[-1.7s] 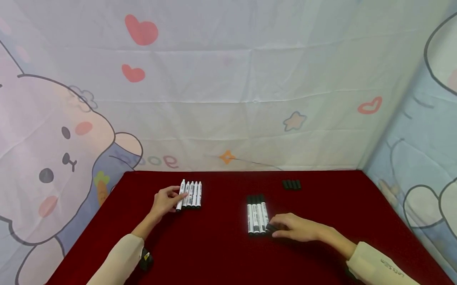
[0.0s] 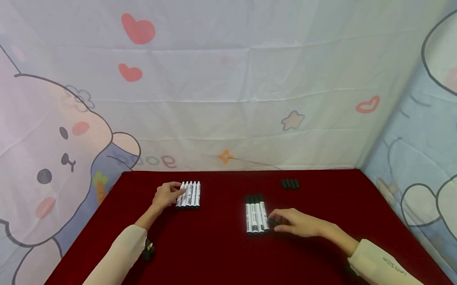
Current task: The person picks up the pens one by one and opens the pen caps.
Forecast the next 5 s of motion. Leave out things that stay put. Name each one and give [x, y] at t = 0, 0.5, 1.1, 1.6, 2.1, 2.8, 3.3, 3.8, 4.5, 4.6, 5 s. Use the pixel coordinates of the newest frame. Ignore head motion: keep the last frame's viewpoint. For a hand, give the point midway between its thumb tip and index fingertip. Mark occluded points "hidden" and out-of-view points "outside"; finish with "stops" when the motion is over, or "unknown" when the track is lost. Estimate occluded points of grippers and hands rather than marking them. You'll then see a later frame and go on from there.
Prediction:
black pen cap: [271, 223] [278, 216] [288, 206] [297, 198] [302, 186] stops
white marker pen: [248, 218] [248, 218] [248, 218] [248, 218] [248, 218] [248, 218] [249, 218] [243, 219] [232, 217] [233, 213] [241, 211]
black pen cap: [248, 199] [248, 199] [248, 199] [248, 199] [248, 199] [248, 199] [248, 199] [248, 201] [247, 206] [249, 204] [260, 205]
left hand: [185, 184] [200, 188] [213, 195] [223, 200] [235, 208] [246, 207] [245, 207] [242, 209] [233, 207] [233, 205] [238, 205]
right hand: [268, 220] [274, 213] [283, 204] [290, 195] [294, 182] [295, 179] [296, 178] [291, 183] [281, 194] [279, 196] [270, 200]

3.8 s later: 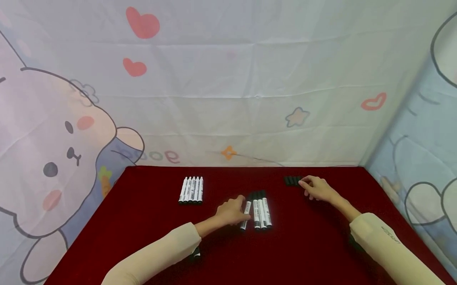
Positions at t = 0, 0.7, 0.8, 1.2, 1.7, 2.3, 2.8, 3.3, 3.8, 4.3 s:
white marker pen: [246, 215] [234, 213] [236, 209] [243, 207] [247, 216] [247, 220] stops
black pen cap: [250, 197] [249, 203] [252, 200] [263, 201] [268, 217] hidden hidden hidden hidden hidden
left hand: [245, 205] [235, 203] [235, 201] [241, 201] [246, 208] [246, 216] stops
right hand: [294, 180] [284, 191] [281, 193] [272, 197] [261, 211] [260, 221] stops

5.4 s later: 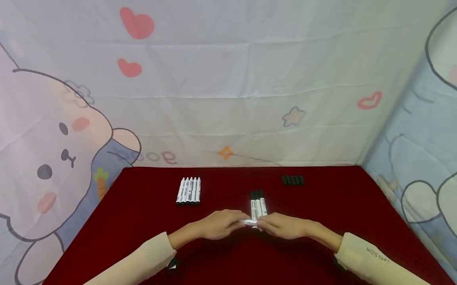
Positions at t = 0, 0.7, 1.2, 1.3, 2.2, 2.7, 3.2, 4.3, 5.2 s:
white marker pen: [244, 222] [242, 220] [225, 209] [230, 215] [224, 219] [223, 218] [219, 216] [197, 201] [179, 192]
black pen cap: hidden hidden [287, 210] [282, 210] [279, 223] [278, 222] [279, 225] stops
left hand: [247, 218] [244, 217] [226, 209] [229, 212] [227, 213] [226, 213] [222, 209] [200, 194] [183, 185]
right hand: [258, 223] [255, 222] [280, 211] [279, 211] [274, 220] [274, 219] [274, 221] stops

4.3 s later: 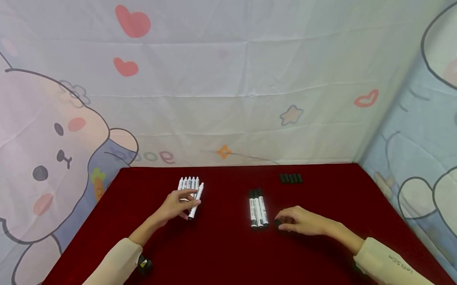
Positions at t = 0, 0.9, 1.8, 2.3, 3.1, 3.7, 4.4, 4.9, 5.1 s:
white marker pen: [196, 201] [177, 192] [174, 190] stops
black pen cap: [278, 223] [279, 225] [279, 225] [278, 224] [281, 219] [284, 210] [295, 200] [301, 189] [305, 183]
left hand: [199, 194] [182, 184] [178, 183] [179, 184] [185, 181] [207, 186] [229, 199] [238, 205] [241, 206]
right hand: [273, 220] [274, 221] [274, 221] [273, 220] [276, 216] [280, 208] [287, 191] [294, 180] [297, 177]

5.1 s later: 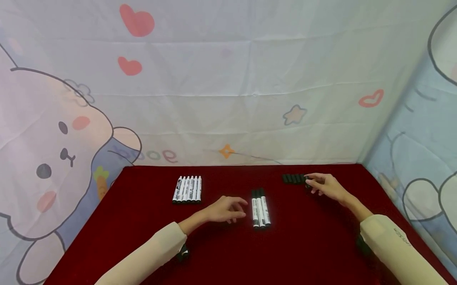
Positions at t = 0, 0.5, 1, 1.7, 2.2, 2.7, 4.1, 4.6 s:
white marker pen: [255, 213] [255, 213] [255, 213] [255, 213] [241, 213] [234, 216] [248, 219] [247, 219]
black pen cap: [253, 194] [253, 194] [253, 194] [254, 194] [251, 197] [250, 205] hidden hidden
left hand: [243, 205] [248, 204] [252, 202] [252, 206] [241, 207] [234, 212] [243, 214] [249, 218]
right hand: [300, 177] [304, 173] [303, 172] [304, 172] [300, 175] [283, 184] [259, 218] [260, 221]

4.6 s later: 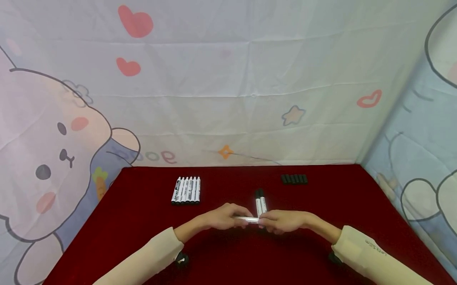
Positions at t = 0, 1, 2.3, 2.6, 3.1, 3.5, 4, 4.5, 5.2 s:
white marker pen: [246, 219] [235, 207] [231, 213] [227, 210] [222, 207] [212, 203] [190, 197] [183, 193] [171, 189]
black pen cap: hidden [292, 196] [276, 221] [277, 222] [277, 222] [279, 220] stops
left hand: [248, 218] [234, 206] [233, 207] [229, 202] [224, 198] [214, 194] [194, 188] [187, 184] [177, 181]
right hand: [259, 221] [283, 200] [272, 219] [273, 219] [274, 219] [275, 218] stops

